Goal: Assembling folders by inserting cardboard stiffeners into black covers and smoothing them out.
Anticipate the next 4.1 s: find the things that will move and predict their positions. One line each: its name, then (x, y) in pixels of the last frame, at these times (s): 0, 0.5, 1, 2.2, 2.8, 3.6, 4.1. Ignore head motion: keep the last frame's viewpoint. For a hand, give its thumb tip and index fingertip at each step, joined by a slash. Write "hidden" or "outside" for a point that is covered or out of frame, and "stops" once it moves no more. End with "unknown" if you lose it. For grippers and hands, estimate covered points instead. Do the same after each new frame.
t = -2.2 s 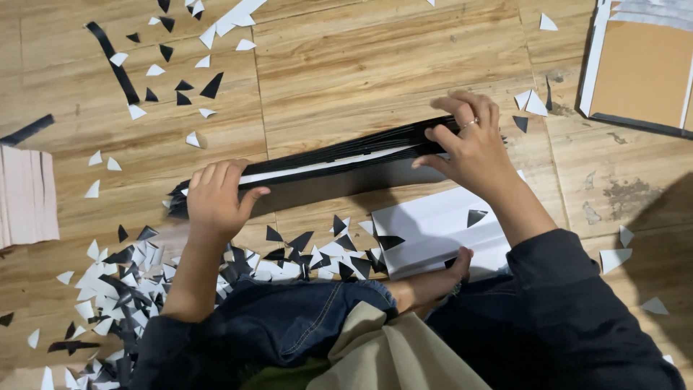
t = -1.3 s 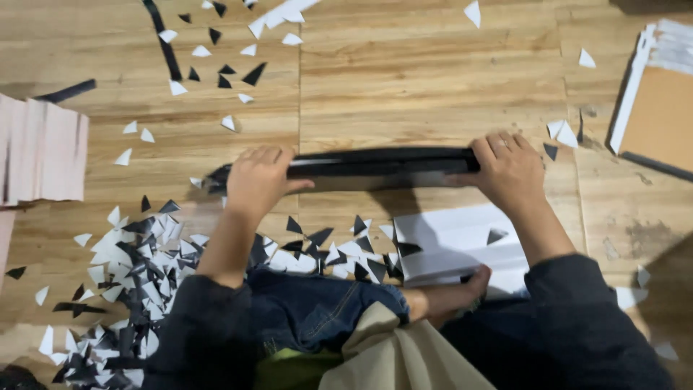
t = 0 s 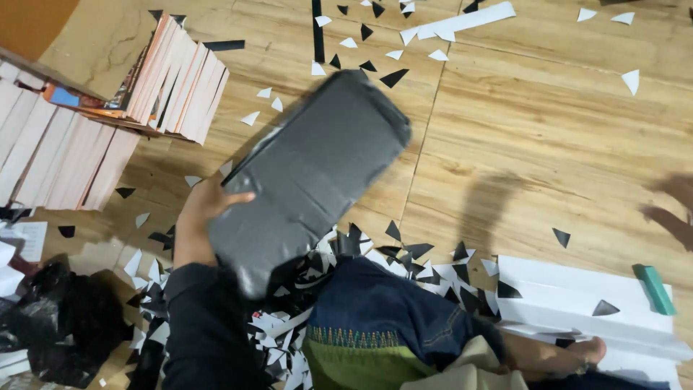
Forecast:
stack of black folder covers: (309, 179) (268, 194) (262, 195) (258, 190) stops
black cover with cardboard stiffeners: hidden hidden hidden outside (605, 208) (535, 156) (508, 124)
left hand: (256, 198)/(228, 170) (230, 224)/(193, 225) (308, 212)/(294, 180) (494, 268)/(510, 244) (450, 203)/(472, 192) (421, 153)/(439, 126) (437, 104)/(456, 83)

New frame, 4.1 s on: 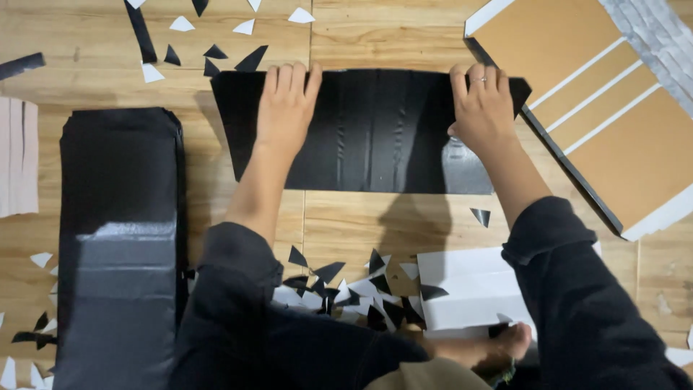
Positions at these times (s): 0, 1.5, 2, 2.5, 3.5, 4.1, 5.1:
green smoothing block: hidden (522, 179) (469, 180) (411, 190) hidden (402, 189) (536, 226)
black cover with cardboard stiffeners: (368, 130) (340, 149) (354, 149) (355, 149) (307, 149) (356, 154) (400, 181)
left hand: (301, 97)/(314, 64) (375, 193)/(329, 140) (374, 192)/(327, 140) (319, 177)/(314, 147) (285, 169)/(283, 155) (384, 199)/(376, 162) (378, 219)/(381, 192)
right hand: (457, 126)/(462, 72) (531, 199)/(545, 188) (462, 214)/(470, 190) (427, 210)/(427, 201) (275, 203)/(270, 203) (397, 201)/(400, 202) (566, 184)/(587, 161)

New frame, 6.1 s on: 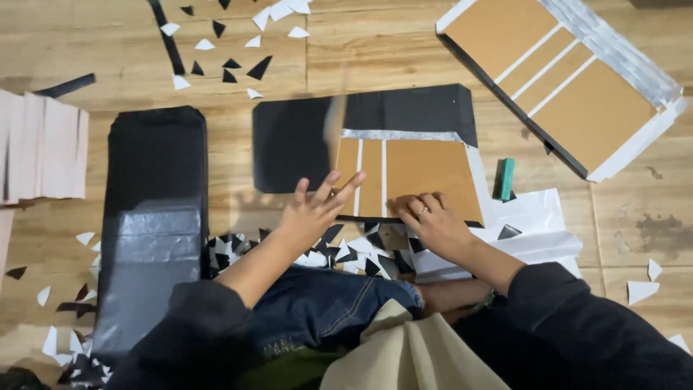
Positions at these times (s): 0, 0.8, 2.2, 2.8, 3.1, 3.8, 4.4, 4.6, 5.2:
black cover with cardboard stiffeners: (374, 175) (348, 128) (358, 108) (373, 110) (373, 110) (373, 110) (373, 110) (373, 110) hidden
black cover with cardboard stiffeners: (545, 69) (545, 69) (545, 69) (545, 69) (551, 56) (355, 171) (351, 133) (352, 108) (355, 120)
left hand: (334, 196)/(345, 184) (303, 141)/(311, 134) (342, 150)/(342, 123) (331, 174)/(330, 145) (331, 171)/(330, 142) (306, 206)/(318, 193) (289, 134)/(297, 129) (291, 114)/(279, 70) (313, 120)/(308, 77)
right hand: (415, 214)/(400, 208) (441, 122)/(432, 120) (397, 126)/(410, 104) (550, 147)/(557, 121) (541, 145)/(564, 108) (420, 206)/(411, 201) (433, 134)/(422, 125) (415, 108)/(420, 64) (413, 113)/(407, 66)

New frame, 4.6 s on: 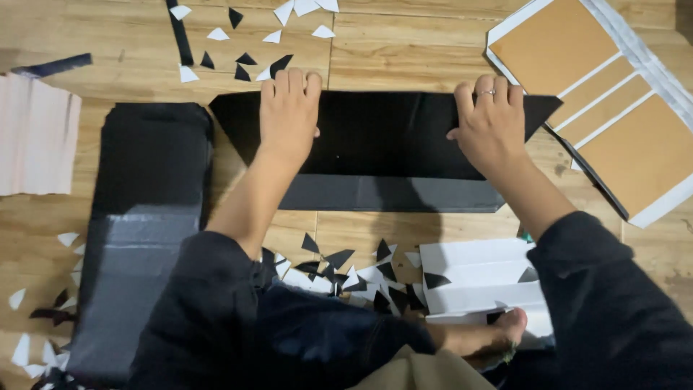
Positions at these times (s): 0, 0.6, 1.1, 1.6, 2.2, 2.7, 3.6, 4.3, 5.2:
black cover with cardboard stiffeners: (596, 101) (596, 101) (596, 101) (596, 101) (596, 101) (616, 83) (384, 201) (398, 99) (380, 126)
left hand: (313, 129)/(307, 81) (332, 131)/(333, 85) (374, 172)/(362, 139) (340, 179)/(338, 152) (347, 189)/(342, 153) (346, 186)/(337, 151) (322, 227)/(336, 220) (315, 74)/(328, 45) (382, 165)/(378, 134)
right hand: (453, 137)/(470, 93) (442, 135)/(444, 85) (383, 156)/(394, 129) (483, 155)/(508, 139) (598, 166)/(602, 148) (634, 129)/(637, 109) (455, 226)/(429, 222) (452, 102)/(452, 45) (396, 144)/(392, 121)

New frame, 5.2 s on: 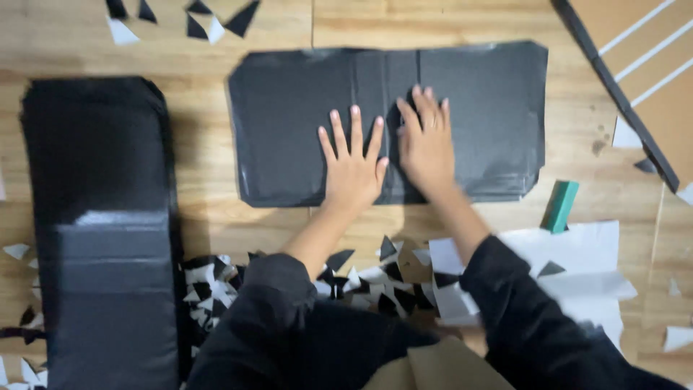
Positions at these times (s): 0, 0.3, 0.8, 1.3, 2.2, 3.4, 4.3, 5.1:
black cover with cardboard stiffeners: (388, 122) (392, 137) (418, 132) (418, 132) (418, 132) (418, 132) hidden hidden
black cover with cardboard stiffeners: (655, 46) (655, 46) (655, 46) (686, 36) (410, 205) (385, 114) (393, 140) (399, 130)
left hand: (387, 158)/(381, 119) (356, 173)/(355, 135) (350, 186)/(309, 131) (350, 187)/(309, 132) (334, 236)/(352, 222) (316, 112)/(328, 30) (381, 173)/(377, 129) (392, 203)/(397, 142)
right hand: (403, 130)/(399, 102) (448, 133)/(468, 104) (621, 123)/(662, 89) (656, 112)/(673, 81) (486, 255)/(470, 236) (475, 93)/(495, 41) (406, 170)/(420, 136) (674, 153)/(678, 117)

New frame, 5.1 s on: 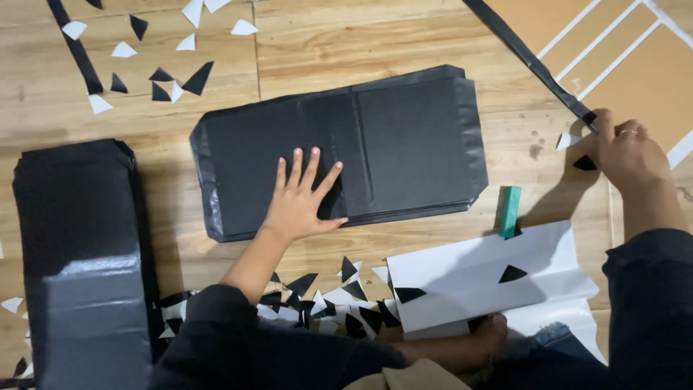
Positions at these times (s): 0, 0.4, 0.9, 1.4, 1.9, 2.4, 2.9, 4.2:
green smoothing block: (508, 211) (508, 211) (508, 211) (508, 211) (508, 211) (508, 211) (508, 211) (426, 180)
left hand: (345, 221)/(339, 165) (348, 208)/(340, 160) (341, 209)/(342, 165) (330, 211)/(366, 200) (322, 208)/(326, 179) (284, 223)/(291, 196) (355, 202)/(349, 163) (366, 200)/(352, 158)
right hand: (613, 144)/(608, 110) (601, 127)/(655, 89) (414, 188)/(390, 164) (418, 191)/(380, 193) (400, 202)/(382, 190) (391, 197)/(382, 175) (390, 195)/(381, 173) (428, 199)/(426, 187)

